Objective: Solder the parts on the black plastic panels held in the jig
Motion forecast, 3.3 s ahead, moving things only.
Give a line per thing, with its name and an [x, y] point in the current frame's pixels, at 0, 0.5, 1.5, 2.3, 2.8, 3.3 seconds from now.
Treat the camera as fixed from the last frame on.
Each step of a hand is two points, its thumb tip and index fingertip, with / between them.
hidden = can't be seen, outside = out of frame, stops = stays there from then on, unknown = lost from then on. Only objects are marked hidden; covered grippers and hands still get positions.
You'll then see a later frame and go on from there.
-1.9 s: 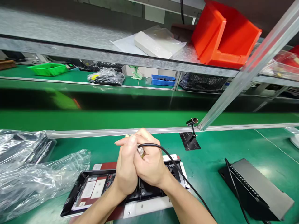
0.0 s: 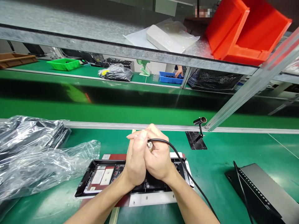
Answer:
right hand: [137, 139]/[126, 139] [136, 139]/[128, 133] [138, 139]/[127, 137] [138, 139]/[127, 137] [137, 140]/[126, 138] [138, 139]/[128, 132]

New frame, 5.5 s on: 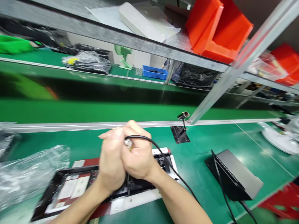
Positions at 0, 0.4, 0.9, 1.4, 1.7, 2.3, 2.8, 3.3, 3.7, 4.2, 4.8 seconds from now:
left hand: [120, 129]/[130, 142] [120, 128]/[131, 146] [119, 126]/[133, 142] [120, 127]/[128, 146] [118, 127]/[127, 146] [119, 128]/[127, 145] [118, 128]/[128, 146] [119, 128]/[129, 145] [119, 129]/[127, 147] stops

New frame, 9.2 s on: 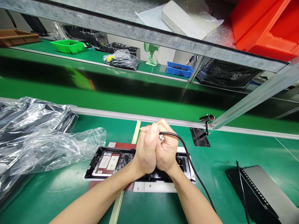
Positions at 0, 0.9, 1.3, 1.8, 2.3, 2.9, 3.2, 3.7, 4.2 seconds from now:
soldering iron with yellow handle: [162, 139] [153, 147] [147, 150] [145, 151] [146, 151] [145, 152] stops
left hand: [151, 126]/[156, 141] [137, 139]/[138, 151] [141, 159]/[137, 165] [143, 162]/[136, 166] stops
right hand: [148, 132]/[142, 133] [157, 129]/[145, 139] [159, 128]/[156, 145] [156, 129]/[156, 146] [156, 128]/[157, 146] [155, 129]/[157, 147] [155, 129]/[156, 148] stops

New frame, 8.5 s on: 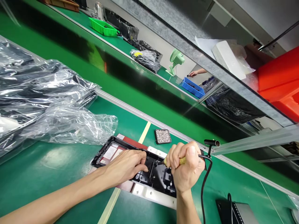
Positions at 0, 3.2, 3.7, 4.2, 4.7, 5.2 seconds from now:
soldering iron with yellow handle: [174, 161] [229, 148] stops
black plastic panel: [139, 169] [139, 169] [153, 170] [167, 171] [164, 163] [169, 157]
clear empty plastic bag: [78, 125] [78, 125] [78, 125] [86, 70] [165, 103] [174, 108]
left hand: [147, 166]/[140, 166] [146, 167]/[139, 167] [72, 119]/[81, 111] [84, 82]/[70, 87] [164, 83]/[155, 83] [176, 119]/[175, 115]
right hand: [188, 144]/[182, 160] [179, 179]/[179, 174] unknown

